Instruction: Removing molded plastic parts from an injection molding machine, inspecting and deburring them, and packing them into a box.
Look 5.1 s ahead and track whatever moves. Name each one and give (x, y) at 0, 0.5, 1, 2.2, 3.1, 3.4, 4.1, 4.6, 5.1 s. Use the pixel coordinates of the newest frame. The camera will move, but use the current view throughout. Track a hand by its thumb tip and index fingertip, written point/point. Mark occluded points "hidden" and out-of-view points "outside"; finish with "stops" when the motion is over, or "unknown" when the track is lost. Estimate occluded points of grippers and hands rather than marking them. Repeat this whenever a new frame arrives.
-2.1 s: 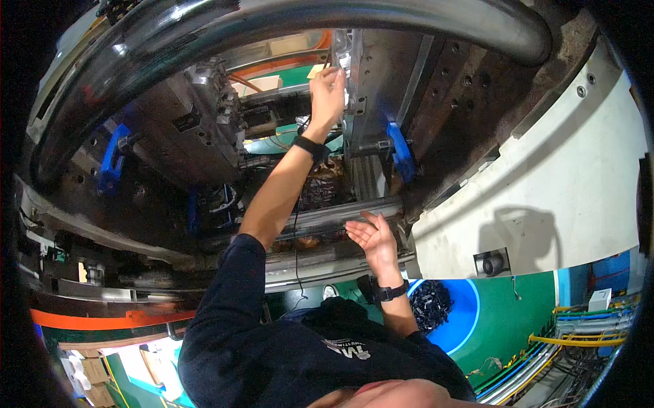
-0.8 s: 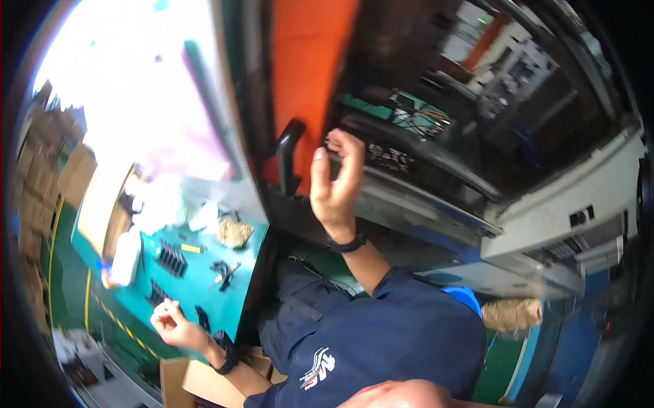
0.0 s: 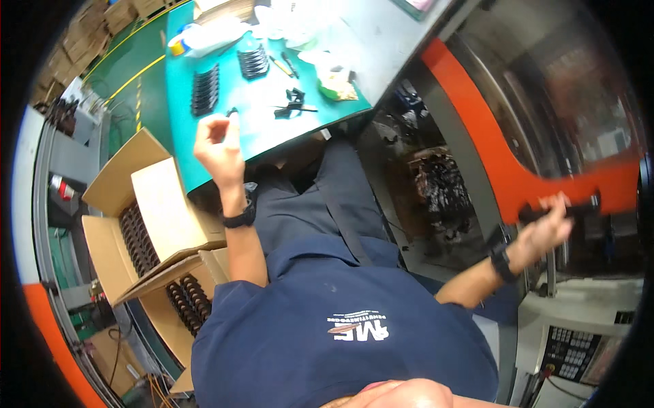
orange sliding machine door with window: (531, 128) (549, 176) (542, 146) stops
curved black plastic clamp: (289, 109) (289, 109) (283, 113) (275, 117) (313, 140) (312, 137) (322, 134) (320, 147) (319, 149)
deburring knife with taped handle: (296, 108) (296, 108) (293, 110) (344, 137) (361, 134) (362, 134) (359, 134) (347, 145) (345, 153)
left hand: (234, 116)/(227, 122) (279, 119)/(272, 113) (288, 117)/(284, 113) (268, 144)/(263, 135) (308, 157)/(294, 131) (307, 149)/(290, 127) (315, 154)/(296, 129) (307, 144)/(299, 125) (313, 144)/(302, 127)
right hand: (562, 196)/(558, 195) (574, 295)/(568, 296) (541, 220)/(545, 219) (345, 146)/(344, 145) (330, 154)/(330, 133) (329, 151)/(332, 132) (362, 137)/(336, 133) (325, 158)/(317, 155) (319, 165)/(318, 160)

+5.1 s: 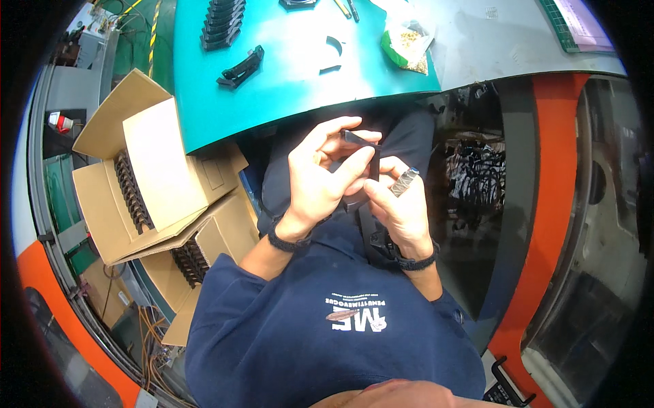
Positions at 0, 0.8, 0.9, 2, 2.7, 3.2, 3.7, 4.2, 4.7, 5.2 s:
curved black plastic clamp: (373, 168) (365, 181) (365, 180) (355, 165) (335, 151) (336, 152) (335, 146) (338, 143) (323, 137) (313, 19)
deburring knife with taped handle: (405, 182) (404, 200) (405, 199) (404, 203) (426, 175) (374, 165) (374, 160) (377, 158) (392, 161) (400, 173)
left hand: (366, 153)/(357, 120) (342, 146)/(362, 136) (341, 147)/(362, 138) (333, 146)/(363, 134) (341, 161)/(353, 160) (351, 159)/(353, 158) (351, 155)/(349, 155) (354, 153)/(351, 160) (321, 129)/(343, 152) (320, 29)/(308, 24)
right hand: (365, 182)/(366, 171) (363, 204)/(364, 197) (365, 206)/(364, 200) (348, 212)/(355, 193) (427, 176)/(409, 162) (366, 174)/(389, 159) (365, 169)/(385, 157) (366, 167)/(385, 159) (394, 168)/(403, 167) (402, 176)/(406, 175)

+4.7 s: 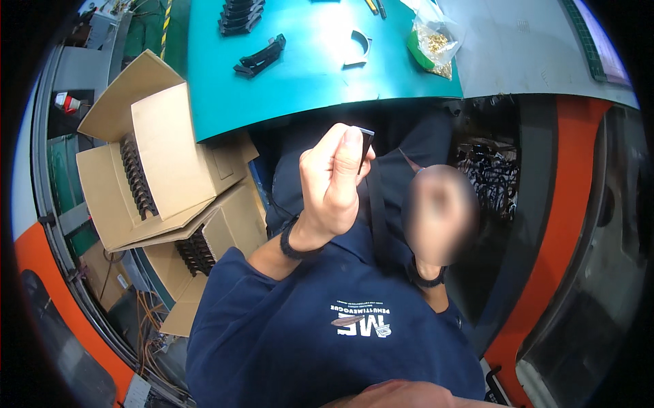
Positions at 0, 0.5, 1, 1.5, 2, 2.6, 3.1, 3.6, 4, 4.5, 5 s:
curved black plastic clamp: (365, 145) (341, 11) outside (330, 2) stops
curved black plastic clamp: (363, 48) (363, 48) (363, 48) (374, 96) (388, 175) (389, 169) (373, 162) (381, 164) (382, 163) (397, 173) (396, 170)
deburring knife with taped handle: (414, 166) (419, 178) (434, 182) (434, 174) (433, 163) (436, 175) (431, 185) (416, 188) stops
left hand: (350, 129)/(368, 155) (347, 22)/(334, 15) (340, 1)/outside (388, 110)/(388, 101) (381, 188)/(368, 131) (377, 186)/(359, 130) (355, 149)/(352, 117) (383, 181)/(378, 128) (369, 163)/(378, 128) (356, 151)/(374, 131) (372, 154)/(384, 149)
right hand: (416, 174)/(424, 173) (422, 182)/(425, 181) (426, 176)/(430, 176) (434, 159)/(427, 150) (425, 149)/(407, 136) (426, 164)/(410, 144) (425, 190)/(406, 168) (374, 190)/(384, 164) (375, 190)/(382, 162) (402, 172)/(390, 174) (392, 175)/(384, 173)

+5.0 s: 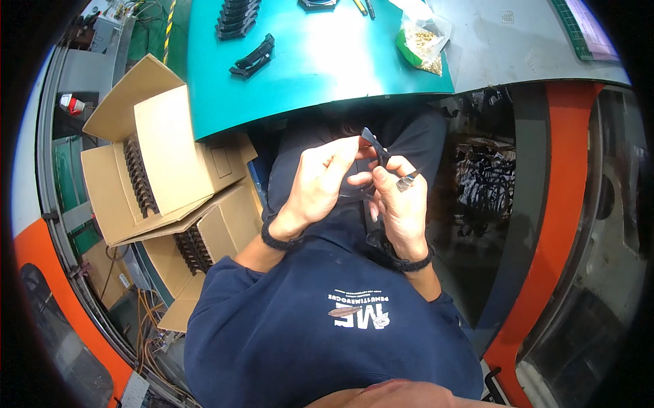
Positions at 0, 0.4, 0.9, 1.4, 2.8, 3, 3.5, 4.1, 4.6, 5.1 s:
curved black plastic clamp: (379, 161) (354, 142) (356, 163) (353, 168) (350, 147) (352, 145) (351, 143) (344, 117) (327, 8) (324, 15)
deburring knife with taped handle: (407, 182) (411, 178) (417, 172) (411, 172) (411, 170) (410, 171) (404, 170) (407, 173) (419, 180) (406, 177)
left hand: (356, 146)/(370, 142) (360, 146)/(368, 142) (371, 171)/(370, 155) (376, 167)/(367, 155) (359, 149)/(363, 156) (360, 147)/(364, 155) (360, 145)/(362, 153) (360, 115)/(356, 122) (333, 26)/(327, 15) (316, 25)/(316, 20)
right hand: (376, 167)/(371, 166) (365, 188)/(385, 162) (393, 174)/(423, 142) (387, 170)/(415, 153) (410, 174)/(424, 168) (410, 174)/(423, 168) (405, 173)/(417, 168) (405, 172)/(414, 169) (416, 178)/(420, 175) (398, 175)/(404, 171)

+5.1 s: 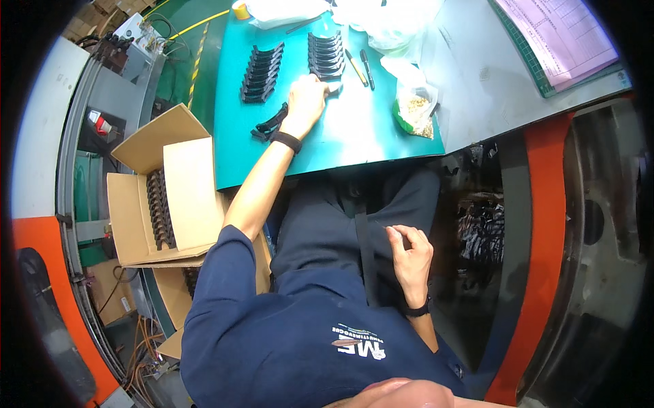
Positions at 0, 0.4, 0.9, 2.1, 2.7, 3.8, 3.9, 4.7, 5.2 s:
curved black plastic clamp: (269, 122) (269, 122) (279, 118) (376, 220) (373, 220) (382, 220) (385, 219) (338, 214) (337, 220)
deburring knife with taped handle: (399, 233) (395, 233) (392, 233) hidden (422, 236) (407, 232) (417, 223) (410, 214) (381, 227)
left hand: (326, 95)/(326, 89) (329, 81)/(328, 75) (285, 126)/(274, 122) (364, 231)/(355, 184) (355, 213)/(352, 180) (347, 217)/(362, 208) (360, 233)/(364, 216) (338, 217)/(342, 212) (361, 227)/(351, 212)
right hand: (392, 230)/(397, 227) (390, 230)/(396, 229) (385, 230)/(391, 224) (432, 212)/(397, 197) (386, 233)/(392, 209) (398, 213)/(392, 214) (401, 212)/(395, 214) (414, 209)/(400, 200) (370, 230)/(385, 214)

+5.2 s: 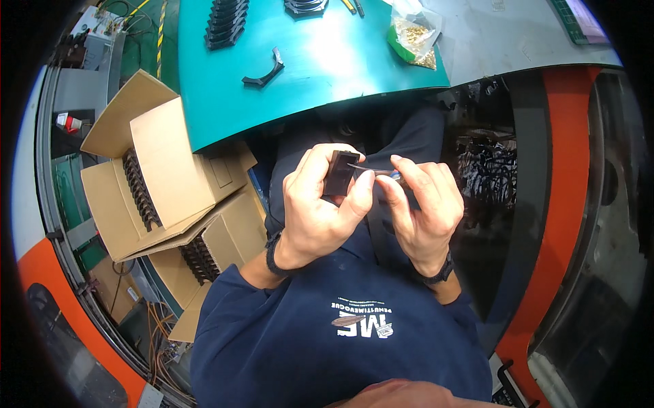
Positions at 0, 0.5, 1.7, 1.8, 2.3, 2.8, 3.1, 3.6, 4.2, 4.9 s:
curved black plastic clamp: (340, 172) (340, 173) (322, 166) (326, 168) (328, 173) (327, 173) (328, 172) (330, 171) (329, 169) (304, 152)
deburring knife with taped handle: (392, 174) (392, 172) (403, 167) (393, 169) (382, 170) (382, 169) (383, 168) (383, 167) (385, 164) (397, 164)
left hand: (368, 175)/(354, 158) (369, 172)/(352, 158) (333, 165)/(335, 159) (343, 170)/(337, 156) (351, 168)/(341, 157) (351, 168)/(340, 157) (352, 168)/(341, 159) (354, 167)/(341, 160) (353, 162)/(343, 160) (315, 141)/(326, 156)
right hand: (379, 178)/(397, 158) (379, 177)/(396, 157) (393, 172)/(407, 155) (380, 174)/(396, 154) (366, 175)/(385, 153) (368, 175)/(387, 152) unknown

